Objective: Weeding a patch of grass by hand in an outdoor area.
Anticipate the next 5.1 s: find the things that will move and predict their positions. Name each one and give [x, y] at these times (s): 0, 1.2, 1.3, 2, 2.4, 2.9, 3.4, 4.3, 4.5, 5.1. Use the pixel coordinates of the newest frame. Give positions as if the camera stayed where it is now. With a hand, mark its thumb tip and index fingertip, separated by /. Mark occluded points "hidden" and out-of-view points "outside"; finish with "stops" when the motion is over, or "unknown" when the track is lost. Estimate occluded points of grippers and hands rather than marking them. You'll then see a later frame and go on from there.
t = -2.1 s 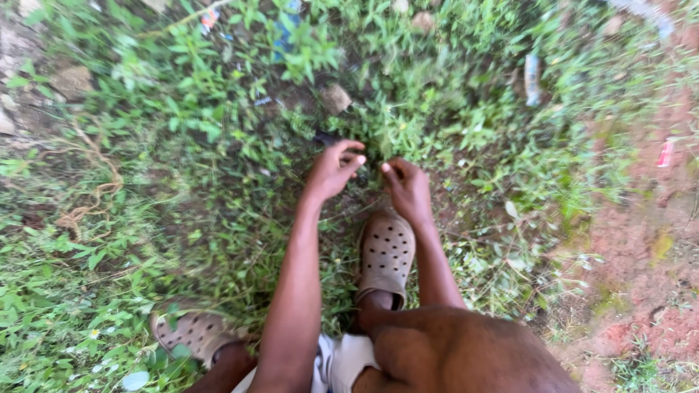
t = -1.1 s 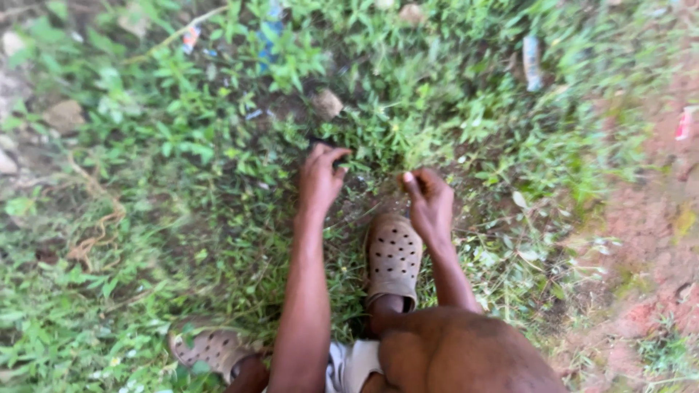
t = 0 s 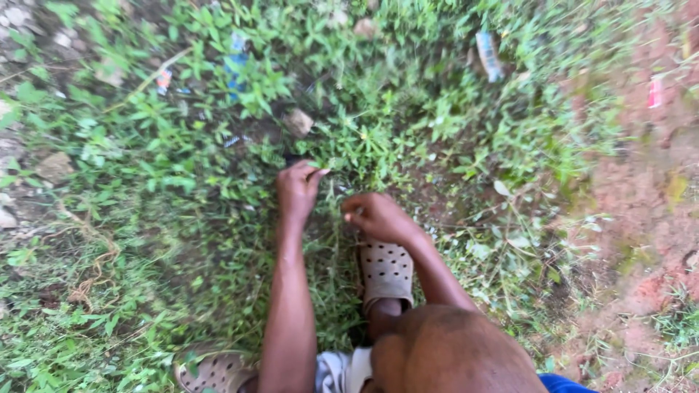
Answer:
small green leafy sprig: hidden hidden hidden hidden hidden [202, 238] [189, 214] [219, 196] [234, 203] hidden
left hand: [327, 169]/[322, 169] [74, 210]/[86, 177] [117, 188]/[130, 162] [206, 218]/[199, 209] [209, 247]/[200, 232] [201, 248]/[205, 244] [179, 233]/[185, 234] [225, 234]/[221, 218] [205, 223]/[207, 214] [235, 200]/[227, 185]
right hand: [349, 217]/[344, 209] [272, 181]/[267, 168] [261, 176]/[256, 165] [239, 209]/[236, 208] [195, 240]/[191, 234] [226, 192]/[220, 184] [218, 198]/[210, 185] [219, 196]/[220, 197] [235, 206]/[235, 207] [259, 184]/[256, 168]

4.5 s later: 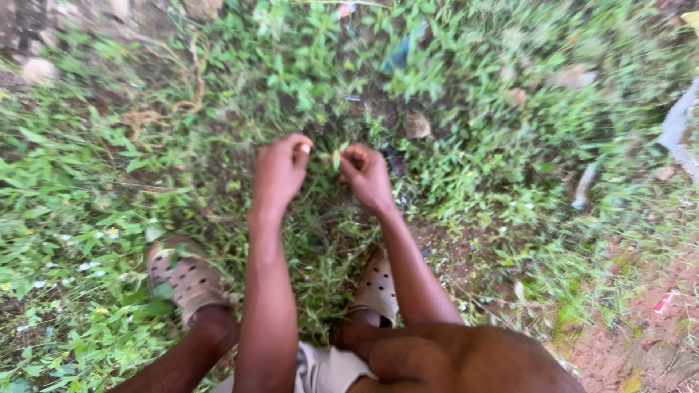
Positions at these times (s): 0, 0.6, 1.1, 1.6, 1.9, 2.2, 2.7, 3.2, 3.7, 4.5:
small pale green weed: hidden hidden hidden hidden hidden hidden hidden [420, 87] [420, 93] [407, 136]
left hand: [306, 154]/[311, 148] [342, 154]/[345, 139] [351, 146]/[350, 138] [361, 143]/[359, 135] [350, 145]/[349, 128] [331, 139]/[330, 124] [351, 142]/[350, 130] [347, 146]/[345, 135] [356, 146]/[355, 136] [356, 126]/[356, 116]
right hand: [337, 160]/[335, 160] [374, 158]/[381, 144] [358, 150]/[358, 128] [363, 148]/[361, 138] [363, 139]/[363, 132] [372, 144]/[368, 140] [399, 127]/[411, 110] [429, 94]/[427, 84] [427, 93]/[433, 98] [397, 146]/[392, 150]

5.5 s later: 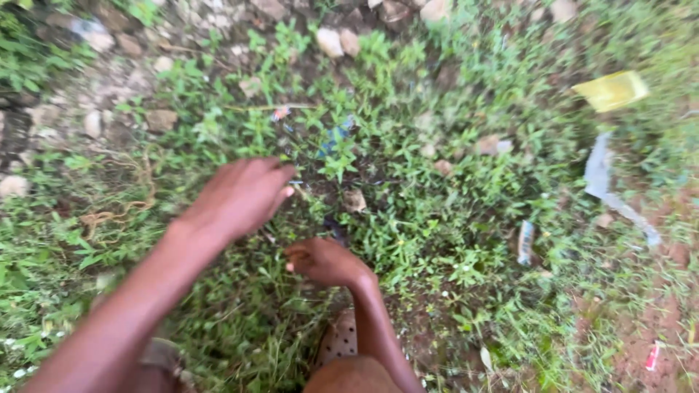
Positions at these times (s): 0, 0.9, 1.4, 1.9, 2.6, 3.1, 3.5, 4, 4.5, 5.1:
leafy weed with soil-covered roots: [339, 165] [339, 165] [339, 165] [335, 164] [317, 164] [314, 168] [311, 149] [308, 175] [308, 177] hidden
left hand: [283, 188]/[295, 170] [301, 172]/[310, 159] [327, 163]/[329, 145] [327, 167]/[330, 157] [316, 167]/[320, 162] [303, 147]/[309, 157] [314, 161]/[320, 156] [294, 161]/[302, 164] [314, 186]/[312, 180] [335, 151]/[337, 135]
right hand: [291, 266]/[286, 254] [337, 216]/[335, 193] [261, 261]/[273, 238] [248, 266]/[258, 236] [268, 252]/[278, 221] [272, 250]/[279, 220] [279, 248]/[285, 220] [277, 247]/[282, 218] stops

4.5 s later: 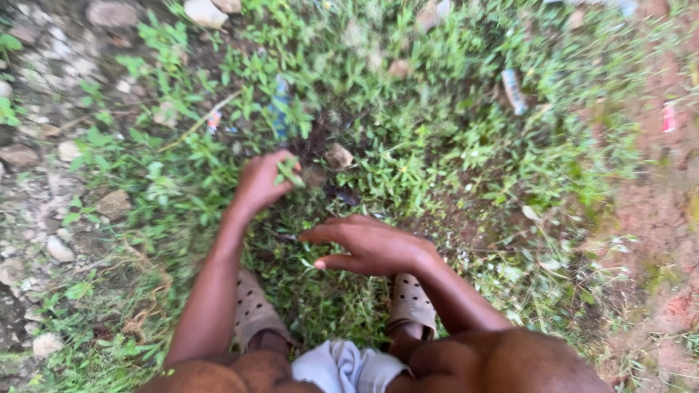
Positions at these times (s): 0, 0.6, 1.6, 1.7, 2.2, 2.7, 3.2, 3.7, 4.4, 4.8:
leafy weed with roots: hidden [301, 114] [296, 132] [297, 133] [277, 130] [318, 178] hidden hidden hidden hidden
left hand: [301, 178]/[295, 173] [296, 131]/[287, 115] [284, 129]/[295, 132] [283, 131]/[295, 131] [281, 132]/[285, 130] [308, 180]/[309, 169] [354, 214]/[367, 198] [333, 219]/[333, 224] [349, 221]/[346, 224] [345, 219]/[340, 221]
right hand: [313, 267]/[298, 234] [309, 268]/[296, 234] [308, 256]/[296, 229] [309, 256]/[296, 228] [309, 258]/[294, 227] [327, 250]/[316, 219] [416, 183]/[412, 177] [408, 178]/[413, 167] [413, 170]/[409, 168] [414, 176]/[409, 176]

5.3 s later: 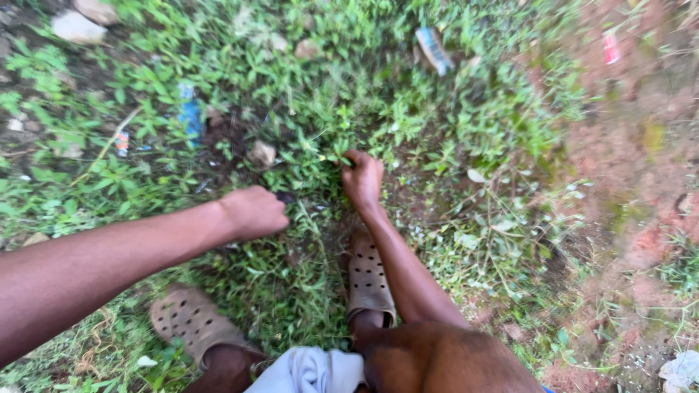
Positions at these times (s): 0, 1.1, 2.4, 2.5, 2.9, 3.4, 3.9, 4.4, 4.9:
narrow-leaved weed sprig: [342, 159] [379, 159] hidden hidden hidden hidden hidden hidden hidden
tiny green weed: hidden hidden hidden hidden hidden [299, 177] [327, 208] hidden hidden
left hand: [260, 218]/[257, 225] [272, 213]/[266, 215] [257, 207]/[252, 207] [252, 208]/[246, 207] [248, 211]/[242, 208] [250, 210]/[245, 208] [248, 206]/[244, 204] [259, 208]/[254, 208] [253, 211]/[244, 210]
right hand: [352, 164]/[339, 156] [359, 162]/[361, 159] [300, 185]/[300, 167] [301, 184]/[300, 172] [291, 186]/[286, 173] [305, 176]/[296, 172] [332, 205]/[324, 204] [313, 206]/[311, 199] [310, 182]/[316, 165]

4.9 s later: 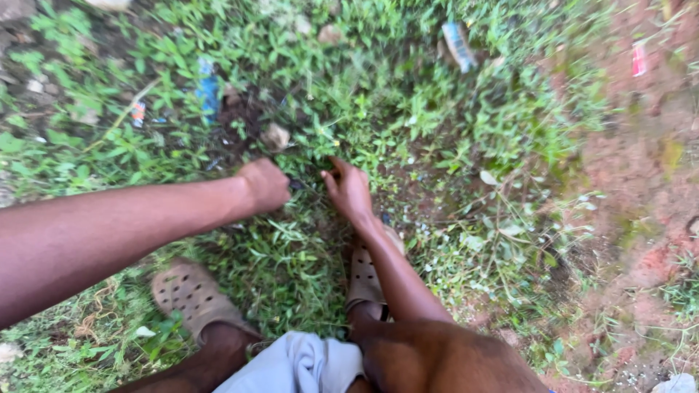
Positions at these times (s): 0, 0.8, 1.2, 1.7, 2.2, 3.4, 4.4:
thin long-stemmed weed: hidden hidden hidden hidden [351, 173] [360, 150] [366, 173]
right hand: [323, 173]/[330, 157] [330, 164]/[338, 169] [362, 157]/[358, 161] [362, 175]/[357, 181] [345, 189]/[351, 183] [366, 171]/[362, 178] [381, 173]/[378, 158]

